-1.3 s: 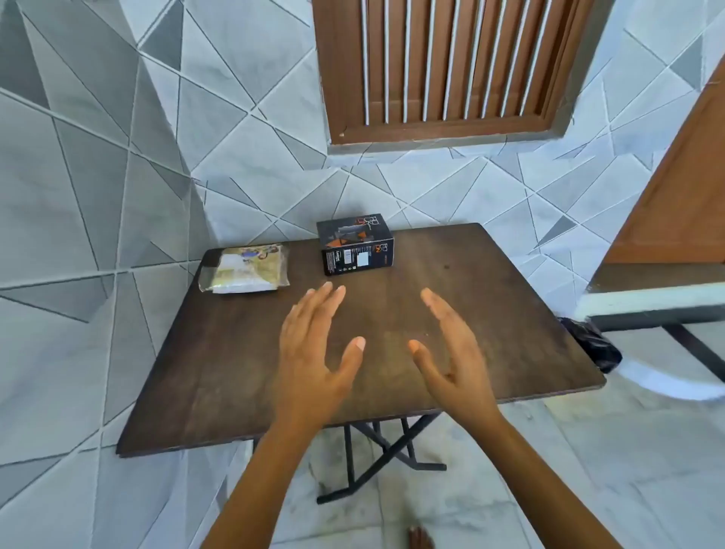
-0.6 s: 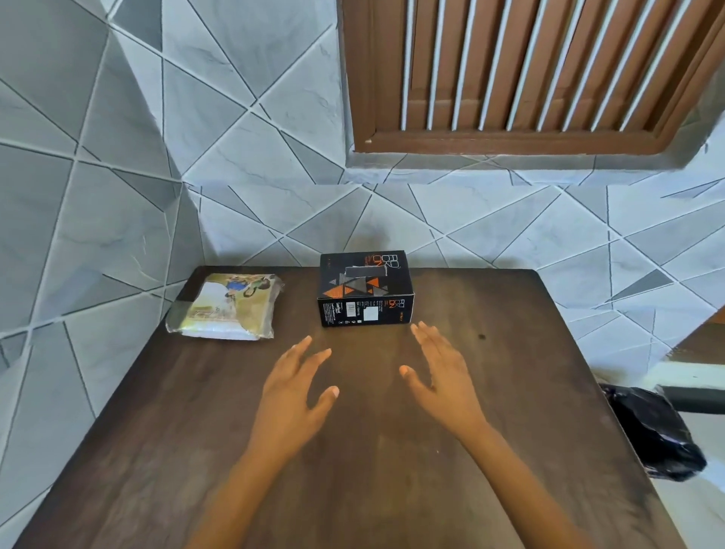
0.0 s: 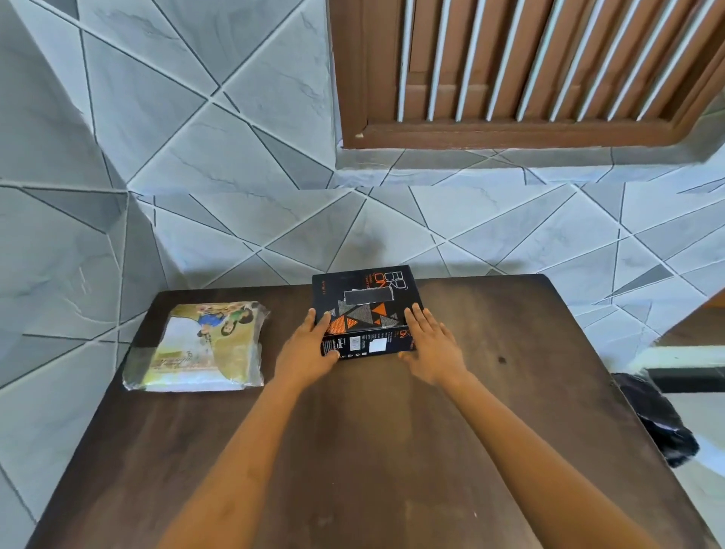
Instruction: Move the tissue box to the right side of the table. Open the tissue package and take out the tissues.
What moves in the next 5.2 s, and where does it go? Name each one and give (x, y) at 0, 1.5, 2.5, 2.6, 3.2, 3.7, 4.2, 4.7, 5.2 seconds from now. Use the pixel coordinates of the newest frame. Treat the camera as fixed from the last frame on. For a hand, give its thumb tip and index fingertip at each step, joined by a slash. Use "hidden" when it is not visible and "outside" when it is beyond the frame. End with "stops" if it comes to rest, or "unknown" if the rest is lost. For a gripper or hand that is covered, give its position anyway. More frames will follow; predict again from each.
black and orange cardboard box: (367, 311) (384, 397) (381, 397) (382, 397) (381, 396) (386, 388) (378, 341) stops
left hand: (338, 349)/(327, 310) (364, 413)/(355, 387) (377, 438)/(368, 383) (377, 437)/(369, 383) (377, 437)/(368, 382) (383, 427)/(372, 376) (305, 435)/(300, 408) (172, 408)/(166, 388) (160, 373)/(154, 349)
right hand: (399, 347)/(409, 304) (448, 391)/(442, 381) (451, 402)/(442, 378) (449, 402)/(438, 377) (452, 392)/(462, 359) (462, 380)/(474, 347) (397, 407)/(393, 361) (246, 422)/(248, 370) (223, 379)/(252, 351)

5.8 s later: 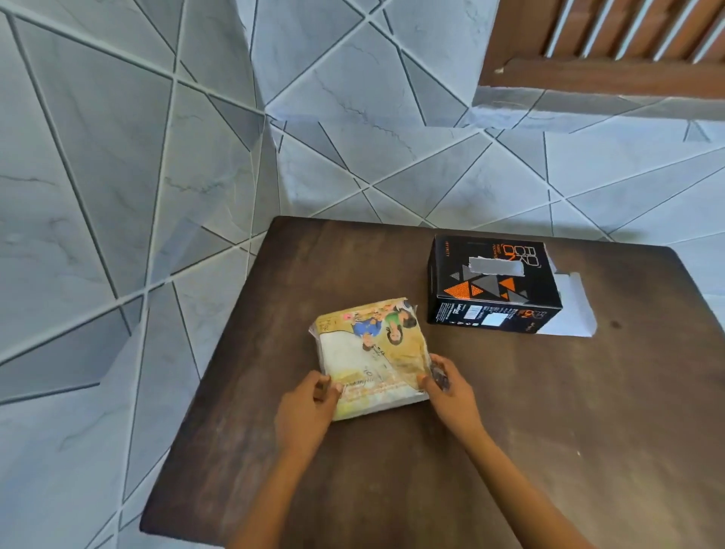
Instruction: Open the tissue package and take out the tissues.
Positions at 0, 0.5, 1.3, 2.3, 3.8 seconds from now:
yellow printed plastic tissue wrapper: (372, 357) (496, 445) (506, 439) (520, 436) (527, 432)
stack of white tissues with orange border: (368, 364) (497, 457) (507, 453) (518, 447) (509, 439)
left hand: (337, 381)/(328, 379) (507, 498)/(496, 501) (495, 467)/(487, 422) (500, 463)/(490, 417) (499, 459)/(491, 408)
right hand: (421, 376)/(425, 357) (557, 428)/(568, 390) (533, 450)/(523, 417) (617, 426)/(631, 406) (631, 464)/(625, 443)

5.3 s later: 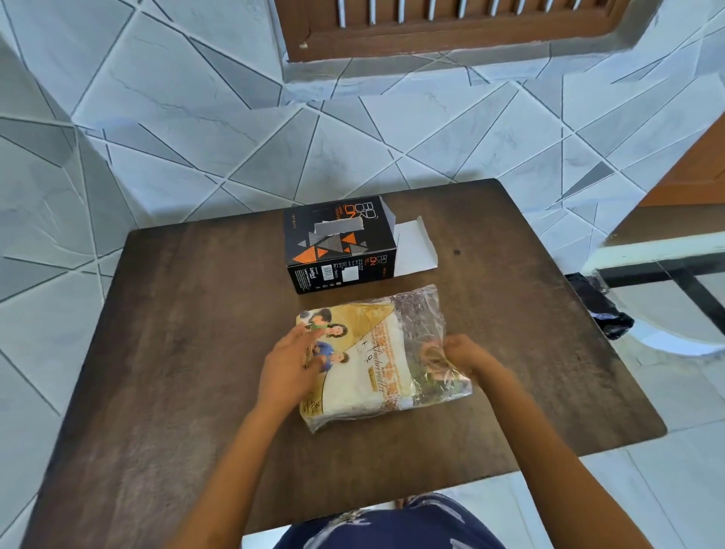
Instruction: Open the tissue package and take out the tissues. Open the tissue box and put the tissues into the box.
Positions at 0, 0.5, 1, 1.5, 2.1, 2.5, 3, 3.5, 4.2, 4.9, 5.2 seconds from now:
black and orange cardboard box: (340, 243) (340, 243) (340, 243) (340, 243) (340, 243) (340, 243) (340, 243) (340, 243) (340, 243) (351, 238) (389, 254)
yellow printed plastic tissue wrapper: (374, 358) (367, 356) (368, 360) (321, 358) (307, 361) (308, 359) (268, 417) (189, 389) (164, 399) stops
stack of white tissues with orange border: (362, 364) (361, 362) (364, 365) (379, 354) (409, 330) (417, 294) (259, 345) (259, 366) (244, 362) stops
left hand: (323, 354)/(322, 323) (333, 372)/(325, 339) (320, 355)/(284, 329) (267, 362)/(264, 365) (315, 378)/(303, 349) (305, 375)/(292, 345) (255, 401)/(230, 383) (208, 414)/(194, 386) (262, 317)/(265, 306) (318, 257)/(301, 242) (346, 241)/(340, 225)
right hand: (432, 352)/(429, 362) (385, 349)/(391, 349) (381, 352)/(385, 351) (396, 346)/(396, 340) (428, 325)/(427, 316) (442, 288)/(437, 277) (290, 333)/(286, 334) (287, 357)/(293, 354) (365, 296)/(364, 298) (385, 236)/(397, 237) (382, 311)/(390, 308)

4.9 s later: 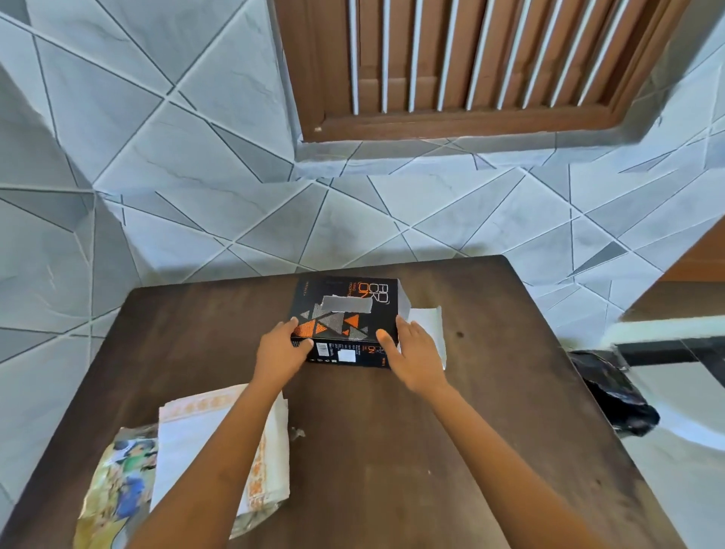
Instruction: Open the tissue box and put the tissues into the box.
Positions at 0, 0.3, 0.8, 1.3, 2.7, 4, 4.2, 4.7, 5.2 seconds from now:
black and orange cardboard box: (347, 319) (385, 340) (388, 357) (366, 379) (383, 372) (395, 397) stops
stack of white tissues with orange border: (210, 453) (210, 453) (210, 453) (210, 453) (210, 453) (210, 453) (209, 467) (230, 448) (234, 445)
left hand: (310, 339)/(294, 320) (340, 323)/(336, 303) (391, 408)/(352, 349) (352, 372)/(319, 318) (357, 387)/(351, 341) (197, 435)/(191, 417) (140, 466)/(140, 460) (174, 450)/(177, 461) (193, 442)/(183, 436)
right hand: (379, 326)/(395, 320) (370, 413)/(381, 403) (421, 404)/(435, 363) (408, 372)/(419, 377) (411, 402)/(435, 318) (206, 486)/(227, 402) (224, 475)/(240, 429) (254, 460)/(270, 442) (262, 464)/(268, 444)

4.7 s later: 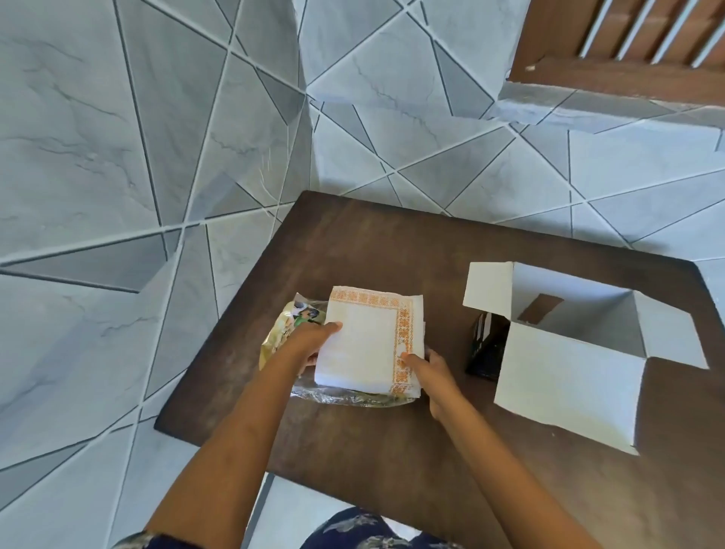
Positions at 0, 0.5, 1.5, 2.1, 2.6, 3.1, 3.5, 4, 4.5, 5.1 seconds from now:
stack of white tissues with orange border: (370, 342) (374, 341) (358, 270) (399, 244) (535, 217) (613, 248) (612, 266) (619, 268) (635, 275) (619, 283)
left hand: (340, 324)/(338, 333) (358, 322)/(345, 316) (336, 266)/(339, 229) (381, 229)/(381, 199) (509, 192)/(492, 153) (608, 260)/(599, 221) (587, 293)/(593, 237) (558, 312)/(570, 270) (578, 304)/(561, 281) (581, 315)/(567, 296)
right hand: (401, 356)/(409, 349) (405, 362)/(406, 350) (410, 288)/(385, 277) (512, 246)/(444, 249) (609, 237)/(612, 206) (693, 253)/(690, 219) (674, 290)/(699, 267) (678, 295)/(713, 274) (707, 300)/outside (691, 304)/(673, 281)

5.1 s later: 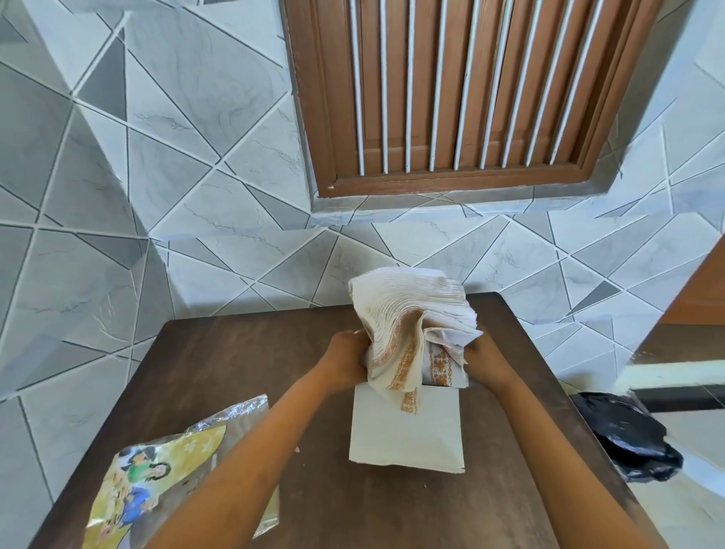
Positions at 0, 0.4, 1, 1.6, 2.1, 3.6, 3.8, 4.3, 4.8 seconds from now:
stack of white tissues with orange border: (413, 332) (406, 328) (400, 335) (405, 340) (403, 350) (369, 358) (371, 359) (366, 361) (369, 355)
left hand: (382, 369)/(375, 355) (365, 356)/(371, 332) (358, 357)/(362, 321) (379, 357)/(380, 317) (365, 377)/(374, 326) (328, 370)/(343, 348) (326, 372)/(337, 350) (326, 378)/(338, 357) (351, 374)/(355, 325)
right hand: (432, 338)/(431, 322) (433, 346)/(430, 325) (436, 366)/(441, 350) (446, 366)/(439, 352) (429, 368)/(431, 349) (399, 374)/(390, 347) (398, 378)/(391, 342) (394, 366)/(379, 344) (386, 382)/(380, 322)

